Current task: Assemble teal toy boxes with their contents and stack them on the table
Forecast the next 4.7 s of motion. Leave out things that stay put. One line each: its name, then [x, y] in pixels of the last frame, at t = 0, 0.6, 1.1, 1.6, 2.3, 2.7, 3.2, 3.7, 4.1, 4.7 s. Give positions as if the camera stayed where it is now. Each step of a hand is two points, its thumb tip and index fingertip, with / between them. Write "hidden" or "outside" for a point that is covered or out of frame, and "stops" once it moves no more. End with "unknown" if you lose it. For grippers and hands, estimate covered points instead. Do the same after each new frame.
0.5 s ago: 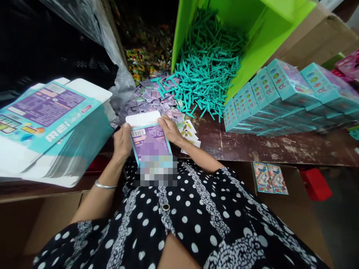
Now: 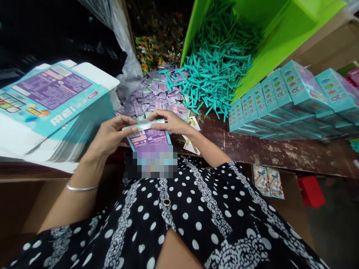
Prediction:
teal and purple toy box: [151, 146] [150, 148] [143, 111] [134, 158] [134, 155] stops
white card with yellow pickaxe picture: [192, 145] [192, 145] [192, 145] [192, 145] [193, 147] [193, 141] [195, 136] [195, 136] [190, 150] [197, 141]
left hand: [139, 126]/[131, 125] [139, 138]/[138, 130] [124, 118]/[109, 103] [141, 145]/[131, 141] [141, 144]/[134, 143] [139, 145]/[134, 142] stops
right hand: [147, 126]/[154, 123] [150, 129]/[141, 129] [184, 124]/[181, 108] [182, 156]/[183, 132] [193, 157]/[191, 152] [193, 149]/[192, 141] unknown

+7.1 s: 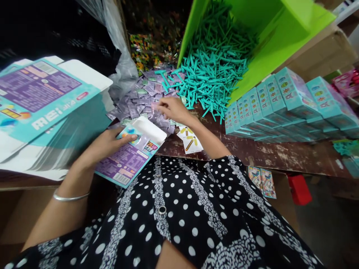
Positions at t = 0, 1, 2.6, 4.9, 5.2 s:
teal and purple toy box: [129, 155] [134, 160] [113, 172] [125, 155] [126, 149]
left hand: [139, 138]/[131, 140] [141, 142]/[136, 139] [124, 151]/[112, 155] [127, 132]/[131, 135] [128, 127]/[129, 130]
right hand: [155, 112]/[155, 115] [132, 143]/[133, 148] [163, 134]/[164, 133] unknown

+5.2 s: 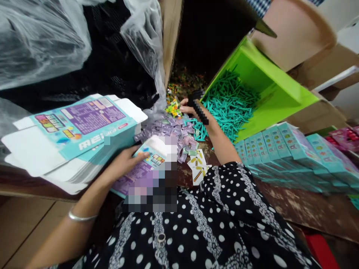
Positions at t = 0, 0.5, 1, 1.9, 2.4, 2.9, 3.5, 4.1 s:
teal and purple toy box: [143, 172] [147, 169] [158, 169] [153, 167] [159, 159] [158, 155] [171, 172] [170, 173]
black studded plastic plate: [198, 107] [197, 130] [187, 134] [167, 142] [177, 137] [150, 135] hidden hidden
clear bag of multicoloured pieces: [174, 108] [186, 135] [188, 141] [191, 154] [191, 154] [188, 151] [191, 141] hidden
left hand: [152, 152]/[148, 153] [157, 152]/[145, 156] [170, 154]/[159, 153] [161, 151]/[155, 151] [159, 144]/[152, 142] [155, 148]/[146, 146] [173, 158]/[166, 153] [172, 160]/[166, 154]
right hand: [175, 107]/[180, 110] [183, 134]/[188, 131] unknown

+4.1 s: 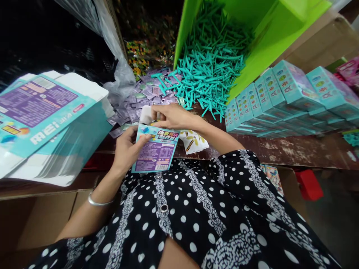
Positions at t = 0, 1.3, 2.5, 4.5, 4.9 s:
teal and purple toy box: [155, 148] [157, 152] [157, 153] [323, 79] hidden
teal and purple toy box: [35, 111] [35, 111] [35, 111] [40, 109] [44, 115]
left hand: [152, 135]/[147, 131] [140, 131]/[140, 132] [146, 130]/[145, 131] [73, 126]/[65, 132] [89, 130]/[71, 123]
right hand: [152, 124]/[154, 120] [166, 126]/[163, 130] [156, 128]/[150, 133] [285, 100]/[280, 93] [209, 108]/[204, 107]

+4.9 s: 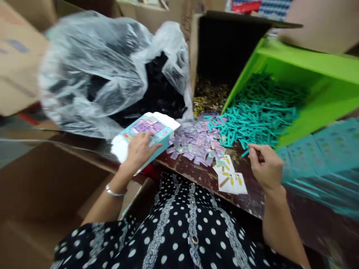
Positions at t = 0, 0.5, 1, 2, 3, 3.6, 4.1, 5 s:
teal and purple toy box: [146, 131] [104, 70] [179, 169] [191, 159] [186, 178] [191, 174] [188, 150] [179, 182]
left hand: [159, 143]/[154, 137] [76, 88]/[100, 103] [194, 166]/[187, 178] [181, 142]/[177, 138] [188, 153]/[182, 154] [186, 152]/[186, 151] [177, 143]/[172, 136] [181, 172]/[177, 170]
right hand: [251, 149]/[246, 147] [215, 156]/[225, 129] [206, 156]/[202, 148] [222, 147]/[232, 123] [196, 154]/[198, 155] [197, 152]/[191, 155] [202, 168]/[202, 147] [221, 200]/[221, 181]

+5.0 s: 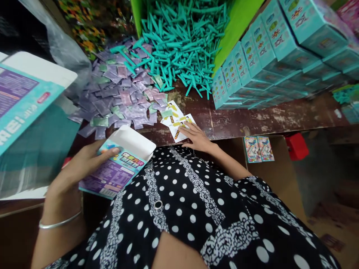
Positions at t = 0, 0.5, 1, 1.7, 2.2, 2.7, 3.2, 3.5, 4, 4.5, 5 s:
teal and purple toy box: [117, 166] [116, 161] [120, 156] [118, 157] [116, 160] [116, 159] [117, 158] [116, 160] [114, 151] [112, 149] [114, 140]
white card with yellow pickaxe picture: [185, 126] [183, 122] [158, 109] [177, 99] hidden hidden hidden hidden [170, 113] stops
small purple sachet: hidden hidden hidden hidden hidden hidden hidden hidden [153, 79] [130, 74] [99, 67]
left hand: [121, 150]/[118, 148] [119, 145]/[115, 144] [123, 138]/[116, 139] [124, 137]/[118, 140] [117, 139]/[116, 141] [120, 138]/[119, 140] [119, 138]/[119, 139] [121, 138]/[118, 141] [112, 128]/[112, 137] [107, 126]/[112, 132] [104, 117]/[115, 123]
right hand: [182, 145]/[176, 130] [190, 119]/[189, 123] [167, 96]/[179, 108] [185, 91]/[184, 91] [164, 115]/[162, 111] [165, 110]/[165, 114] [168, 117]/[162, 116] [159, 118]/[155, 117] [150, 81]/[150, 87] [164, 75]/[167, 82] [84, 66]/[96, 75]

